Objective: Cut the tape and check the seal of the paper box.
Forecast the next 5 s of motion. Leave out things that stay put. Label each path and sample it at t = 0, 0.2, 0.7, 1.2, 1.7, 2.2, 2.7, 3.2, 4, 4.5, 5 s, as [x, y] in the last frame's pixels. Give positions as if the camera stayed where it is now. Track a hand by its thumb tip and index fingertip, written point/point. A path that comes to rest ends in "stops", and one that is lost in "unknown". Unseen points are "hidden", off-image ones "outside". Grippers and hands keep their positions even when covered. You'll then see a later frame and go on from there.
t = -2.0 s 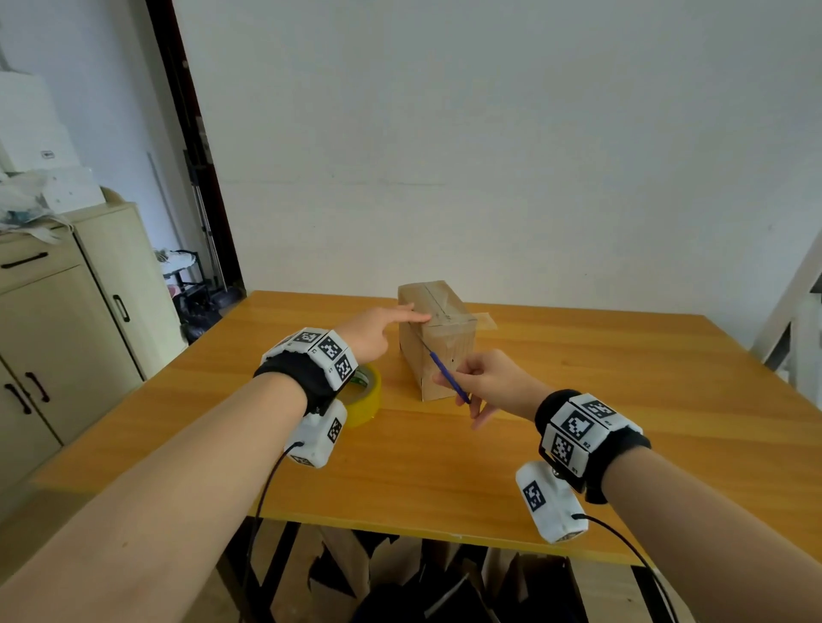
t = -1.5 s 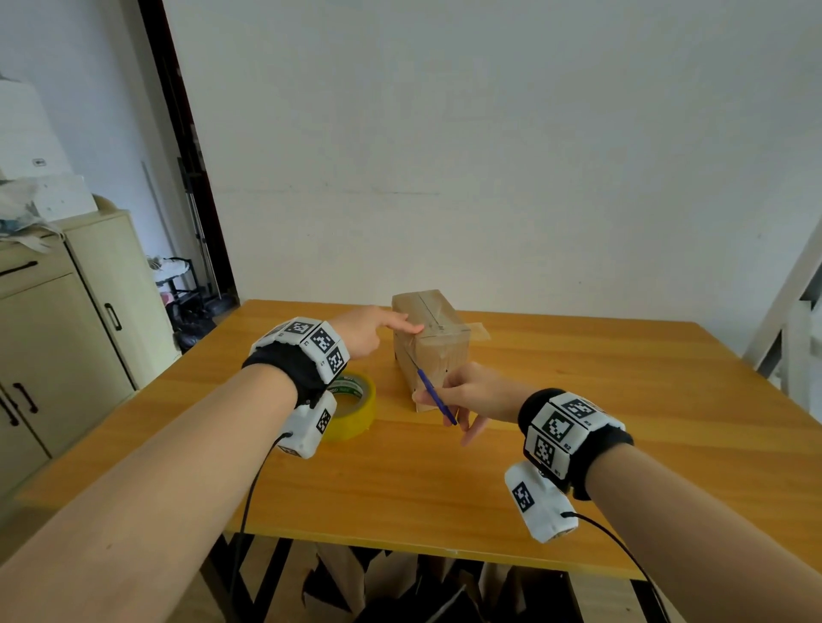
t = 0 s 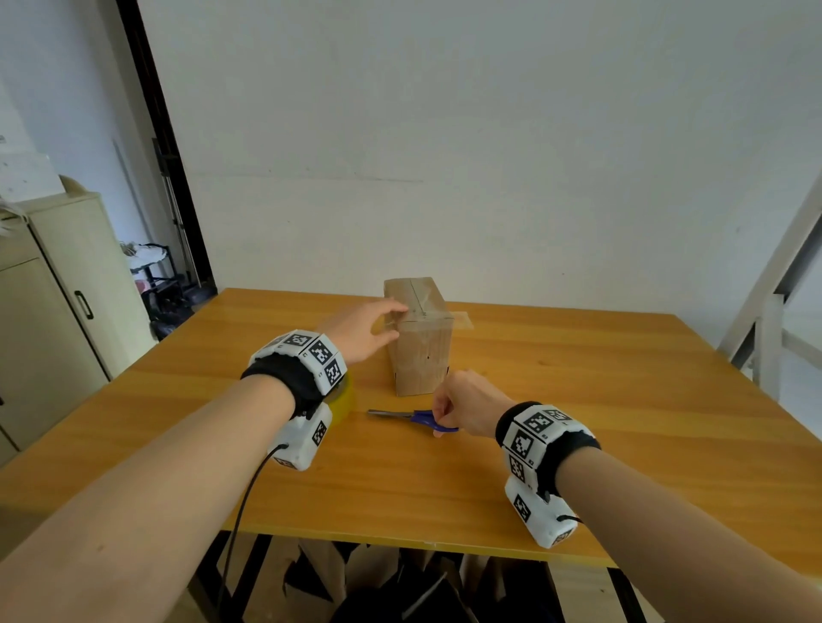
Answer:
left hand: [398, 332]/[407, 306] [389, 338]/[406, 302] [389, 343]/[404, 300] [401, 354]/[397, 307] [405, 372]/[395, 317] [391, 354]/[383, 302] [408, 323]/[395, 293] [397, 293]/[400, 277] [410, 322]/[414, 291] [384, 313]/[394, 293] [390, 321]/[395, 305]
right hand: [440, 421]/[439, 425] [439, 416]/[436, 421] [447, 389]/[431, 392] [457, 357]/[458, 312] [441, 356]/[453, 312] [456, 359]/[458, 313] [453, 349]/[434, 306] [453, 298]/[447, 277] [426, 319]/[432, 293] [452, 321]/[450, 301] [455, 324]/[450, 313]

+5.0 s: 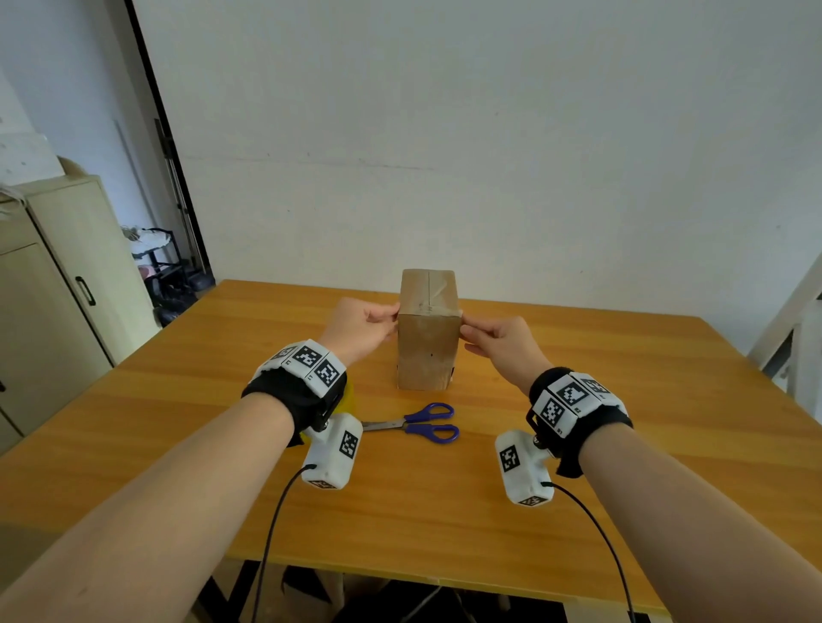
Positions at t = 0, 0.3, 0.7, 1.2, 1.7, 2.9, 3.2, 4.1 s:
brown cardboard box: [428, 329] [428, 330] [428, 329] [427, 329] [427, 330] [429, 317] [432, 292] [427, 287]
left hand: [394, 324]/[399, 306] [394, 324]/[398, 308] [404, 320]/[399, 305] [410, 319]/[398, 309] [416, 338]/[397, 321] [432, 337]/[414, 313] [448, 303]/[367, 265] [362, 242]/[383, 281]
right hand: [465, 329]/[459, 316] [460, 329]/[459, 321] [459, 328]/[458, 320] [452, 332]/[453, 320] [454, 351]/[453, 322] [477, 353]/[455, 311] [471, 338]/[443, 294] [502, 343]/[473, 289]

